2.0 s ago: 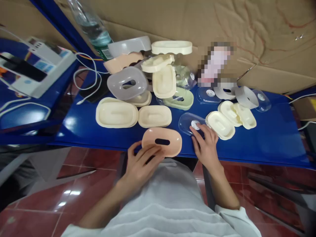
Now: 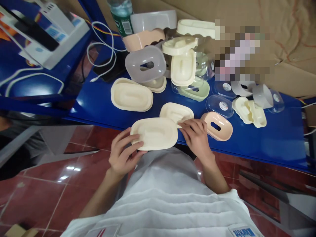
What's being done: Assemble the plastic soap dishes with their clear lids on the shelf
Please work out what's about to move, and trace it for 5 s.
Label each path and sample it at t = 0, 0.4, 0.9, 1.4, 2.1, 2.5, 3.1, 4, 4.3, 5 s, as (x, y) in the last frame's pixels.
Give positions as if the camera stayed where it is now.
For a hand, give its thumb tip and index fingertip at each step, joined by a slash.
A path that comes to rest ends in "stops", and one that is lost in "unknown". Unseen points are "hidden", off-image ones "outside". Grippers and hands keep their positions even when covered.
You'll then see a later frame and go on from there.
pink slotted soap dish: (217, 126) (217, 126) (218, 126) (187, 132) (185, 130) (189, 130) (186, 130) (268, 137) stops
clear lid with sticker: (220, 105) (220, 105) (220, 105) (220, 105) (220, 105) (209, 122) (188, 129) (273, 136) stops
cream oval tray: (177, 113) (181, 128) (185, 133) hidden hidden hidden hidden hidden hidden hidden
cream oval tray: (154, 134) (159, 122) (175, 109) (181, 108) (181, 108) (181, 108) (181, 108) (181, 108) (182, 113) hidden
green slotted soap dish: (194, 88) (194, 88) (194, 88) (194, 88) (194, 88) (194, 88) (194, 88) (194, 88) (196, 91) (184, 121)
left hand: (145, 147)/(144, 143) (152, 136)/(151, 133) (167, 124)/(169, 119) (170, 144)/(175, 132) (170, 142)/(174, 133) (177, 141)/(176, 122) (178, 140)/(177, 119) (158, 124)/(164, 113) (171, 128)/(175, 121) (171, 132)/(177, 124)
right hand: (182, 129)/(178, 124) (188, 142)/(183, 136) (213, 138)/(214, 129) (185, 145)/(181, 138) (212, 123)/(221, 107) (210, 135)/(214, 122) (187, 144)/(183, 133) (227, 127)/(231, 113) (199, 102)/(196, 95) (193, 134)/(185, 129)

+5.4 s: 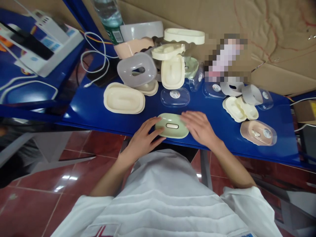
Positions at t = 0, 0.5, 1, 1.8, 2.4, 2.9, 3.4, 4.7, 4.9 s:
green slotted soap dish: (172, 126) (169, 128) (178, 125) (176, 124) (178, 125) (297, 124) (285, 130) stops
clear lid with sticker: (175, 97) (189, 106) (179, 123) (177, 122) (179, 122) (306, 126) (290, 129) stops
cream oval tray: (235, 109) (235, 109) (235, 109) (235, 109) (235, 109) (235, 109) (235, 109) (192, 117) (181, 126)
gray slotted soap dish: (232, 87) (232, 87) (232, 87) (232, 87) (232, 87) (232, 87) (232, 87) (231, 85) (224, 87)
left hand: (162, 137)/(165, 130) (161, 139)/(162, 127) (169, 138)/(172, 127) (167, 136)/(170, 124) (168, 137)/(171, 122) (166, 135)/(171, 126) (165, 134)/(170, 129) (179, 137)/(186, 129) (174, 136)/(180, 129)
right hand: (185, 125)/(177, 117) (192, 119)/(192, 106) (183, 139)/(183, 127) (183, 137)/(175, 126) (182, 138)/(175, 127) (278, 132)/(310, 128) unknown

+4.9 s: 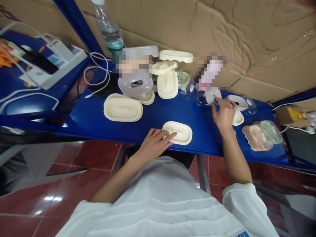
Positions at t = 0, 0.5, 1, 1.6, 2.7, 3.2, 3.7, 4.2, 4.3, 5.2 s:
cream oval tray: (177, 133) (175, 135) (170, 138) hidden hidden hidden hidden hidden hidden hidden
gray slotted soap dish: (213, 96) (206, 130) (186, 136) (173, 135) (177, 133) (180, 136) (179, 135) (178, 135) (177, 135) (244, 102)
clear lid with sticker: (202, 98) (202, 98) (202, 98) (202, 104) (178, 130) (181, 134) (181, 133) (179, 133) (178, 133) (249, 100)
cream oval tray: (238, 118) (238, 118) (238, 118) (238, 118) (238, 118) (238, 118) (226, 119) (219, 125) stops
gray slotted soap dish: (236, 103) (236, 103) (236, 103) (236, 103) (236, 103) (236, 103) (220, 105) (207, 111) stops
clear lid with sticker: (250, 106) (250, 106) (250, 106) (250, 106) (250, 106) (250, 106) (238, 106) (225, 110) stops
left hand: (171, 142)/(176, 134) (166, 143)/(169, 139) (168, 148)/(171, 133) (164, 147)/(169, 137) (168, 144)/(170, 125) (169, 146)/(171, 129) (168, 145)/(171, 129) (167, 145)/(169, 129) (167, 145)/(170, 128) (166, 140)/(170, 134)
right hand: (214, 106)/(211, 99) (209, 135)/(205, 125) (186, 148)/(184, 138) (197, 117)/(202, 105) (178, 146)/(178, 130) (224, 113)/(232, 101) (224, 106)/(232, 101) (180, 149)/(176, 129) (178, 147)/(172, 131) (240, 105)/(248, 99)

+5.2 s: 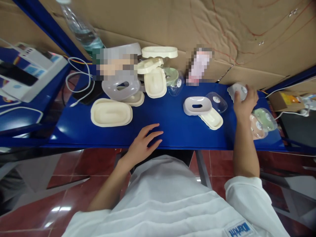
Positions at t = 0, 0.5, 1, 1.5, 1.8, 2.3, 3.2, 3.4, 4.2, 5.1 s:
cream oval tray: (212, 118) (203, 123) (185, 132) (178, 133) hidden hidden hidden hidden hidden hidden
gray slotted soap dish: (197, 105) (180, 120) (173, 121) (178, 123) (178, 124) (170, 128) (167, 129) (165, 129) (166, 128) (165, 126)
clear lid with sticker: (216, 102) (216, 102) (216, 102) (216, 102) (216, 102) (211, 104) (166, 126) (165, 127) (166, 125) (165, 123)
left hand: (159, 140)/(163, 133) (172, 137)/(174, 127) (160, 134)/(163, 128) (169, 135)/(171, 128) (169, 133)/(171, 128) (162, 138)/(163, 130) (160, 139)/(164, 130) (158, 139)/(161, 132) (157, 135)/(159, 128) (157, 134)/(157, 127)
right hand: (233, 96)/(241, 89) (192, 133)/(190, 118) (182, 139)/(190, 119) (185, 136)/(184, 129) (183, 138)/(182, 130) (206, 111)/(211, 102) (176, 141)/(173, 131) (176, 142)/(171, 134) (176, 140)/(170, 130) (175, 137)/(168, 126)

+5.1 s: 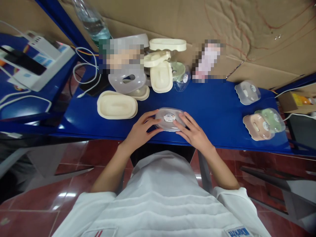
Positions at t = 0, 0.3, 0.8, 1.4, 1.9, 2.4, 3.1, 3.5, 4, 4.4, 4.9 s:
gray slotted soap dish: (170, 120) (170, 121) (171, 118) (171, 119) (227, 99) (231, 96) stops
clear lid with sticker: (170, 118) (170, 119) (171, 116) (171, 116) (229, 96) (234, 93) stops
cream oval tray: (117, 105) (117, 105) (117, 105) (117, 105) (118, 104) (165, 121) (170, 125) stops
gray slotted soap dish: (127, 78) (127, 78) (127, 78) (127, 78) (127, 78) (127, 78) (127, 78) (127, 78) (128, 77) (137, 82) (147, 87)
clear lid with sticker: (182, 80) (182, 80) (182, 80) (182, 80) (182, 80) (182, 80) (182, 82) (186, 92) (184, 96) stops
left hand: (161, 129)/(161, 121) (161, 130)/(161, 122) (163, 129)/(165, 120) (160, 128)/(163, 118) (125, 125)/(125, 114) (160, 133)/(165, 130) (160, 134)/(164, 132) (139, 103)/(130, 82) (136, 90)/(125, 80) (141, 99)/(133, 86) (147, 106)/(144, 93)
right hand: (178, 133)/(172, 121) (178, 134)/(175, 123) (179, 132)/(177, 117) (181, 131)/(178, 118) (218, 111)/(229, 97) (172, 134)/(166, 123) (176, 89)/(181, 72) (184, 105)/(181, 94) (183, 111)/(180, 100) (175, 120)/(171, 109) (177, 121)/(173, 108)

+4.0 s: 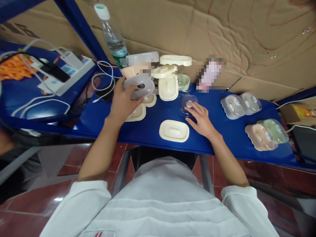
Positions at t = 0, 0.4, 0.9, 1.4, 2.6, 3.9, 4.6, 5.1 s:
large cream oval tray: (137, 113) (137, 113) (137, 113) (137, 113) (152, 128) (166, 131) stops
gray slotted soap dish: (139, 86) (147, 91) (156, 96) (175, 129) (232, 124) stops
left hand: (145, 98)/(136, 89) (149, 106)/(143, 94) (154, 112)/(153, 100) (165, 139)/(168, 134) (145, 139)/(152, 134) (156, 140)/(158, 139) (144, 113)/(140, 100) (137, 80)/(130, 77)
right hand: (187, 118)/(184, 108) (180, 127)/(176, 116) (181, 127)/(178, 115) (183, 144)/(178, 136) (204, 128)/(205, 116) (178, 76)/(180, 66) (156, 76)/(154, 66) (145, 63)/(152, 60)

